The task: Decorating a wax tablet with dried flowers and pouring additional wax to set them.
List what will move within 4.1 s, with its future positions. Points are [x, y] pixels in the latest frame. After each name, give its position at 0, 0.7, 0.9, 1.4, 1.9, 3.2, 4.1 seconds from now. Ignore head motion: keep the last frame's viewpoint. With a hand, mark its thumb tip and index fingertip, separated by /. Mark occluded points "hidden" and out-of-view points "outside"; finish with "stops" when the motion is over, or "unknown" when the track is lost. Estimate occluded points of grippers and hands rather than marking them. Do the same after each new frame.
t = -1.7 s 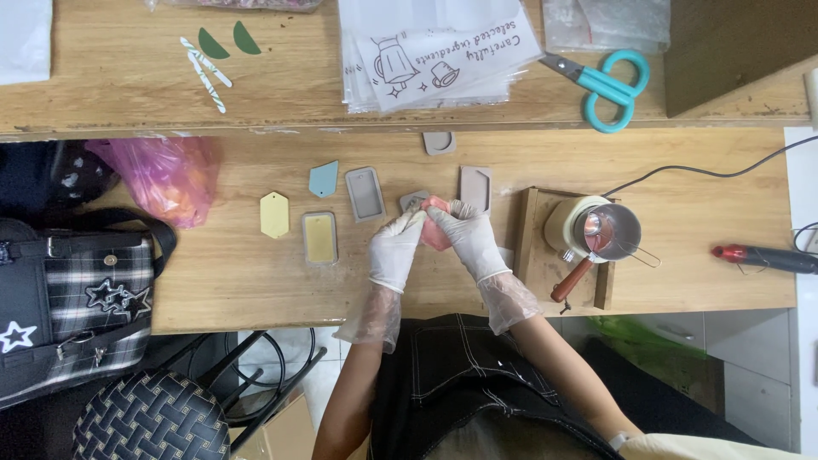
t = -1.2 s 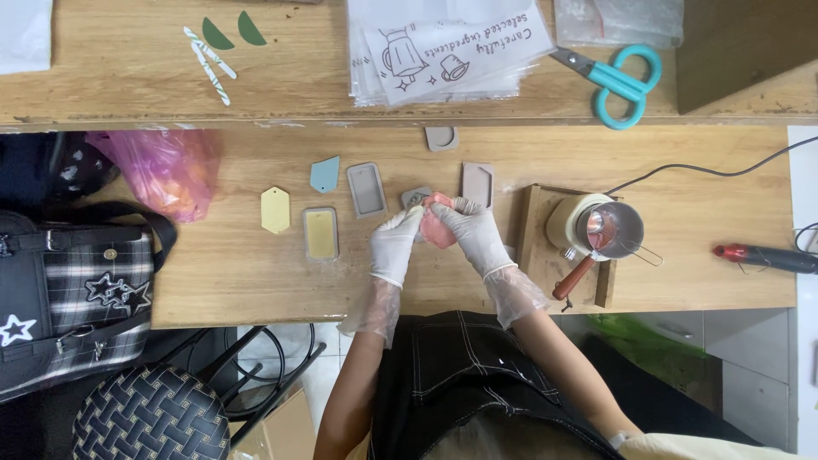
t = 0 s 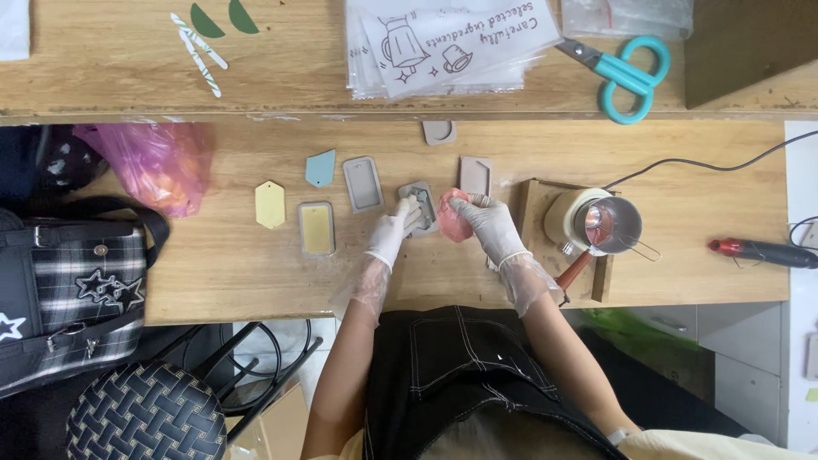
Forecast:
pink wax tablet: [454, 216] [454, 218] [454, 218] [455, 216] [446, 209] [484, 235] [727, 256]
left hand: [405, 200]/[416, 200] [409, 200]/[410, 208] [400, 198]/[413, 204] [412, 215]/[413, 206] [414, 206]/[423, 209] [446, 239]/[449, 228] [489, 263]/[493, 252]
right hand: [456, 202]/[456, 200] [454, 204]/[454, 203] [453, 205]/[453, 202] [455, 204]/[454, 203] [468, 187]/[453, 187] [479, 220]/[470, 214] [648, 239]/[650, 226]

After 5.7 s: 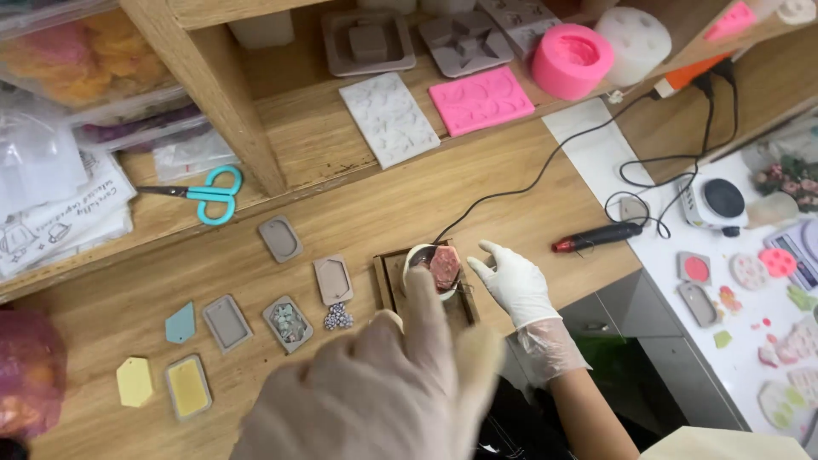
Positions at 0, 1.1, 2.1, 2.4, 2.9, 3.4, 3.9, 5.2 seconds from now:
pink wax tablet: [445, 266] [436, 238] [433, 252] stops
left hand: [453, 324]/[398, 269] [421, 274]/[448, 283] [432, 281]/[449, 286] stops
right hand: [472, 264]/[485, 246] [447, 232]/[451, 225] [445, 248]/[444, 242] [452, 239]/[450, 235] [448, 241]/[448, 238] [450, 239]/[450, 235] [454, 236]/[455, 236] [449, 243]/[448, 242]

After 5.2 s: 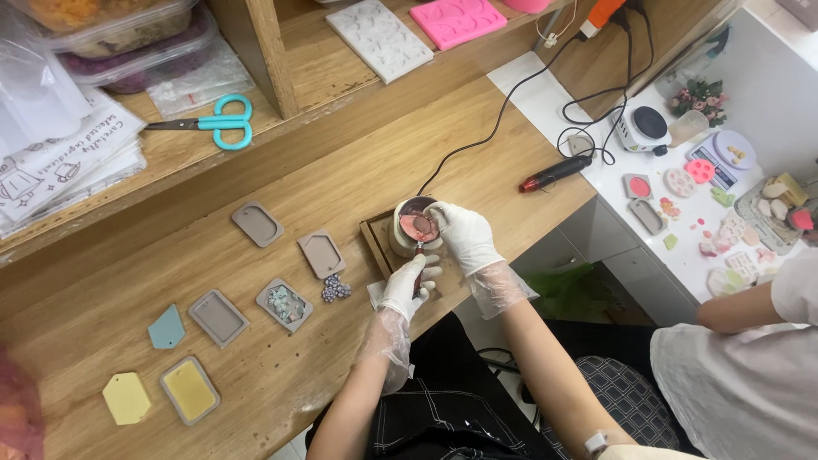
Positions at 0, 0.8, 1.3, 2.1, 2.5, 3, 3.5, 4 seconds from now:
left hand: [420, 254]/[435, 258] [422, 254]/[437, 256] [424, 252]/[438, 255] [385, 269]/[402, 276] [327, 314]/[349, 314] [336, 280]/[355, 282] [334, 292]/[353, 294] [308, 331]/[329, 321]
right hand: [433, 211]/[430, 211] [441, 206]/[438, 209] [442, 206]/[438, 209] [506, 219]/[503, 214] [508, 259]/[502, 254] [526, 293]/[522, 290] [515, 297]/[511, 294] [498, 266]/[493, 261]

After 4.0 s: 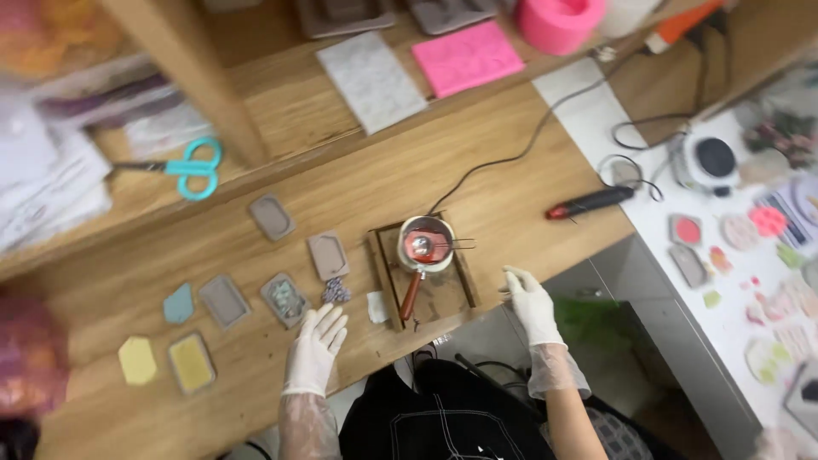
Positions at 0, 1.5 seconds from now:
left hand: [306, 315]/[329, 307] [318, 351]/[337, 338]
right hand: [507, 276]/[503, 269] [530, 224]/[521, 215]

